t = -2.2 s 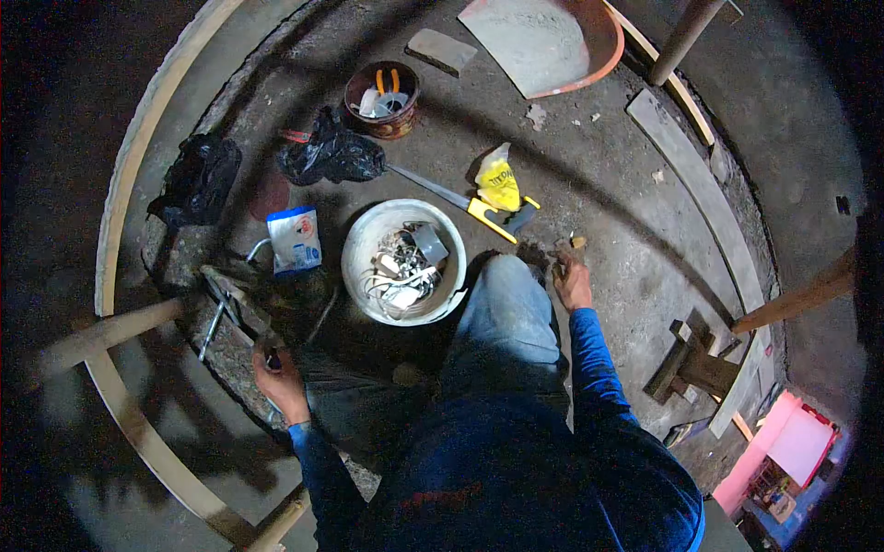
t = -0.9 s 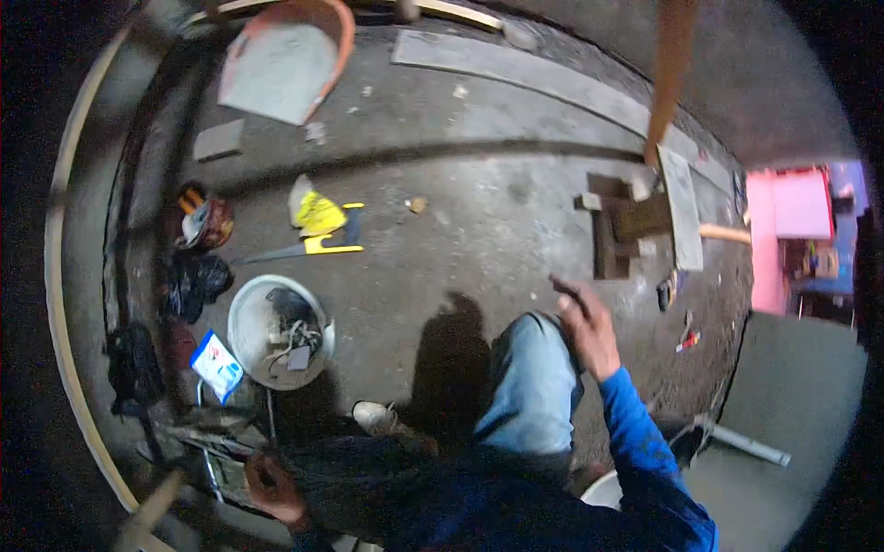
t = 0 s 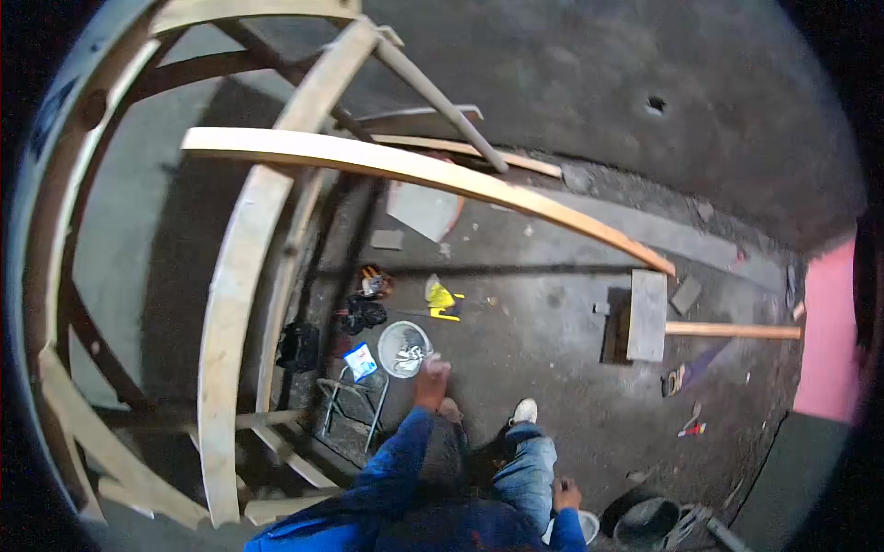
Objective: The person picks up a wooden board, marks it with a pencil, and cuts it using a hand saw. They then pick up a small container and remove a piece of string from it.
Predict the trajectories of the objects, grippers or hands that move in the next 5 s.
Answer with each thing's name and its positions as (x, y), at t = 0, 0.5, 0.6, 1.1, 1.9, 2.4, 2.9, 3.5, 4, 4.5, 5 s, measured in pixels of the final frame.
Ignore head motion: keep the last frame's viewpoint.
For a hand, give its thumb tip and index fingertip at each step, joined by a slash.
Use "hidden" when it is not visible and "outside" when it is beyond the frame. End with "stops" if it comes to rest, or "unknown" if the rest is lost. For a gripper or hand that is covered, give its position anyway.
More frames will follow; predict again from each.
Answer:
long wooden board: (449, 177) (449, 177) (450, 178) (471, 187) (546, 308) (630, 371) (614, 351) (581, 396) (547, 427) (538, 393) (550, 373)
left hand: (446, 367)/(436, 356) (350, 168)/(354, 177) (353, 156)/(358, 169) (370, 145)/(380, 149) (579, 341)/(578, 192) (764, 389)/(772, 388) (611, 495)/(629, 442) (521, 508)/(528, 466) (468, 513)/(446, 490) (497, 429)/(496, 424) (533, 408)/(515, 403)
right hand: (554, 482)/(562, 480) (624, 491)/(626, 490) (624, 474)/(626, 470) (654, 435)/(653, 434) (686, 262)/(651, 272) (709, 273)/(693, 277) (703, 266)/(686, 268) (690, 303)/(679, 315) (646, 353)/(645, 360) (649, 352)/(648, 353) (671, 340)/(647, 349)

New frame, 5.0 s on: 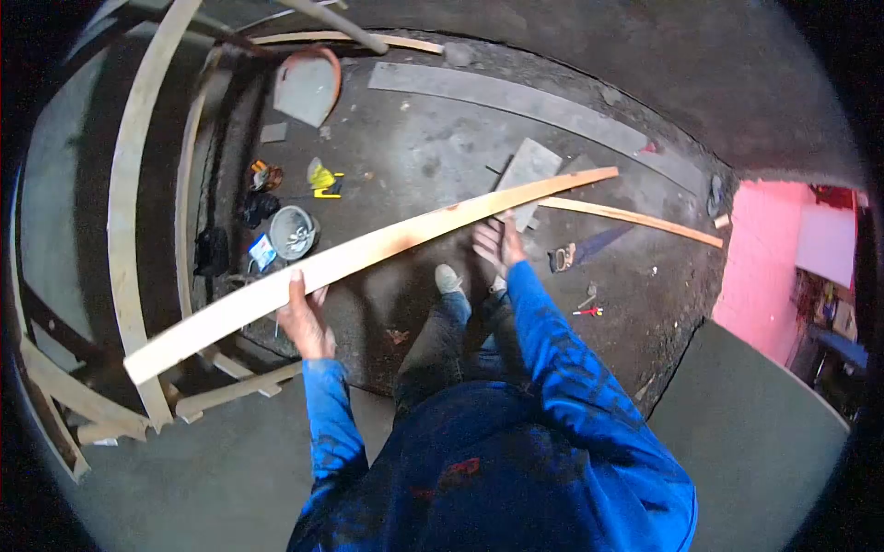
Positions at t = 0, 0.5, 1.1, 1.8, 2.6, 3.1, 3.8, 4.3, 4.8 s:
long wooden board: (387, 241) (416, 253) (405, 214) (472, 202) (504, 207) (504, 207) (504, 207) (537, 184) (541, 173)
left hand: (297, 274)/(296, 270) (296, 290)/(301, 286) (300, 200)/(316, 200) (365, 222)/(364, 222) (374, 304)/(369, 294) (372, 335)/(372, 333) (493, 256)/(492, 253) (500, 183)/(490, 168) (494, 200)/(480, 189)
right hand: (509, 213)/(490, 220) (498, 216)/(482, 218) (457, 188)/(447, 194) (432, 173)/(429, 176) (433, 211)/(447, 210) (477, 376)/(484, 373) (543, 330)/(545, 326) (589, 201)/(587, 202) (585, 211)/(584, 203)

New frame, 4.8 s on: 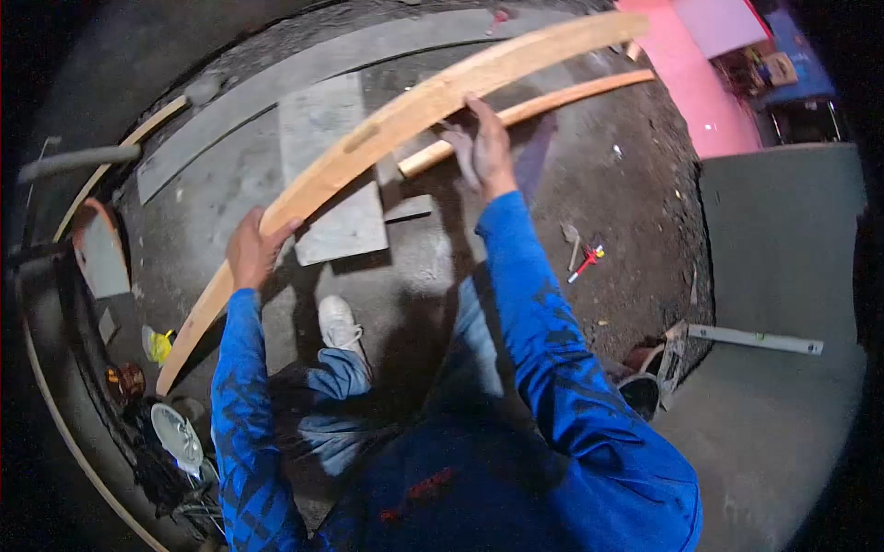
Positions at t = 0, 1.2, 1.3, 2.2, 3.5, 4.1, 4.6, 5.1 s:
long wooden board: (380, 134) (297, 245) (300, 248) (302, 218) (346, 182) (351, 176) (336, 190) (309, 209)
left hand: (300, 219)/(273, 220) (308, 262)/(259, 251) (313, 268)/(262, 260) (252, 290)/(221, 270) (243, 298)/(219, 277) (243, 297)/(218, 277) (246, 299)/(220, 274) (201, 319)/(218, 304)
right hand: (474, 102)/(462, 95) (429, 123)/(428, 105) (432, 130)/(429, 109) (410, 106)/(427, 98) (405, 118)/(417, 108) (446, 163)/(431, 124) (444, 166)/(434, 125) (429, 155)/(427, 118)

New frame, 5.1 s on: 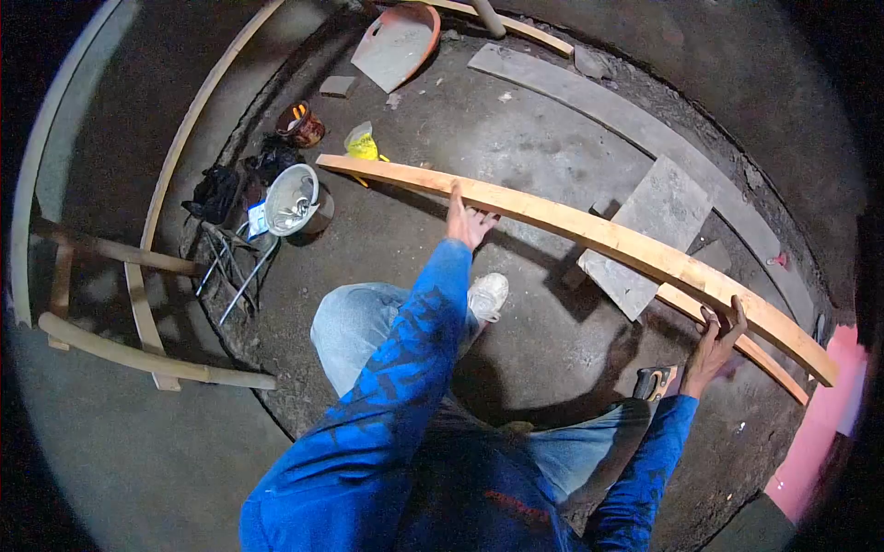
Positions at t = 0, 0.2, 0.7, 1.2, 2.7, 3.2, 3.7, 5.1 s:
long wooden board: (580, 228) (588, 226) (526, 241) (518, 276) (734, 217) (350, 171) (337, 203) outside
left hand: (458, 186)/(470, 193) (470, 180)/(482, 179) (437, 223)/(517, 218) (330, 277)/(435, 250) (317, 198)/(353, 114) outside/(554, 341) (516, 475)/(491, 295) unknown
right hand: (716, 314)/(736, 297) (730, 306)/(741, 300) (780, 435)/(781, 407) (775, 422)/(776, 391) unknown

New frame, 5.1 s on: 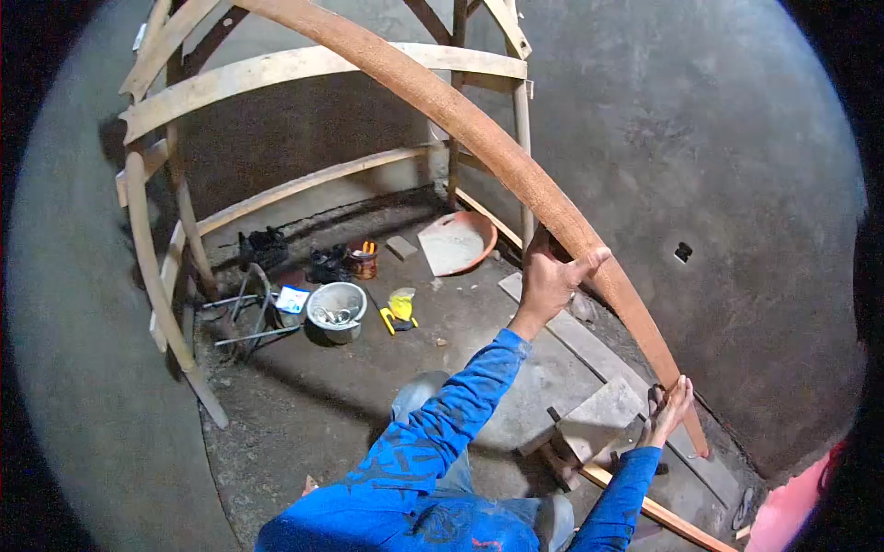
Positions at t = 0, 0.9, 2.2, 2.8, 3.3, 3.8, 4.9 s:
long wooden board: (511, 166) (560, 203) (564, 280) (581, 289) (589, 295) (610, 283) (592, 424)
left hand: (605, 253)/(579, 227) (568, 236)/(569, 219) (445, 338)/(445, 276) (446, 324)/(469, 269) (431, 283)/(440, 253) (413, 257)/(413, 221) (518, 345)/(514, 350)
right hand: (686, 378)/(687, 377) (691, 384)/(697, 379) (678, 270)/(670, 252) (689, 289)/(685, 273) (703, 312)/(702, 294) (711, 328)/(713, 312) (645, 469)/(635, 472)

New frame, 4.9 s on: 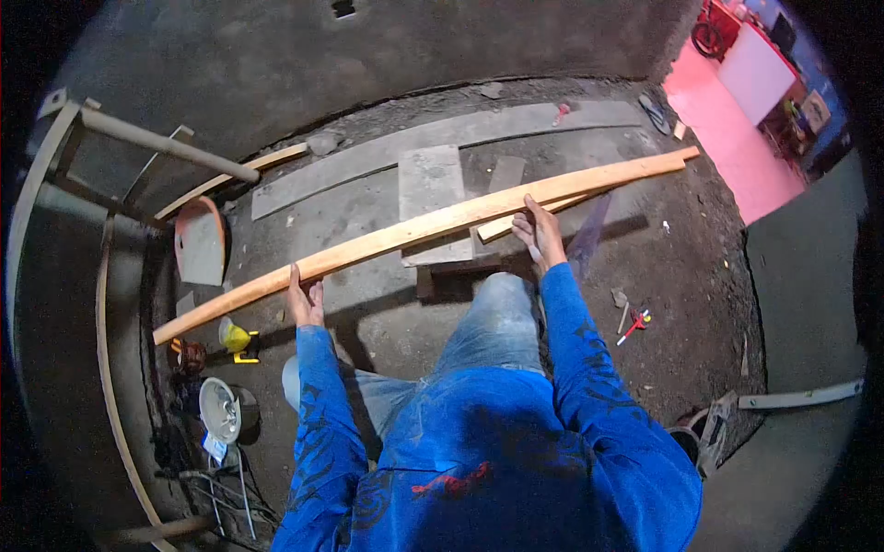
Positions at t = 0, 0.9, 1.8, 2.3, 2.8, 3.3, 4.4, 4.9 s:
long wooden board: (428, 226) (430, 207) (452, 182) (384, 227) (390, 224) (383, 205) (390, 216) (391, 217)
hand saw with black and tan handle: (586, 241) (586, 241) (579, 248) (573, 254) (611, 270) (709, 200) (440, 282) (435, 280)
left hand: (290, 266)/(299, 267) (293, 287)/(306, 292) (440, 204)/(437, 182) (438, 206)/(429, 186) (441, 208)/(433, 183) (395, 207)/(393, 183) (395, 198)/(392, 205) (400, 201)/(393, 212)
right hand: (530, 197)/(524, 207) (460, 180)/(468, 191) (545, 282)/(557, 270) (548, 277)/(546, 269) (615, 293)/(620, 290) (703, 341)/(706, 325) (468, 380)/(477, 363) (450, 376)/(465, 372)

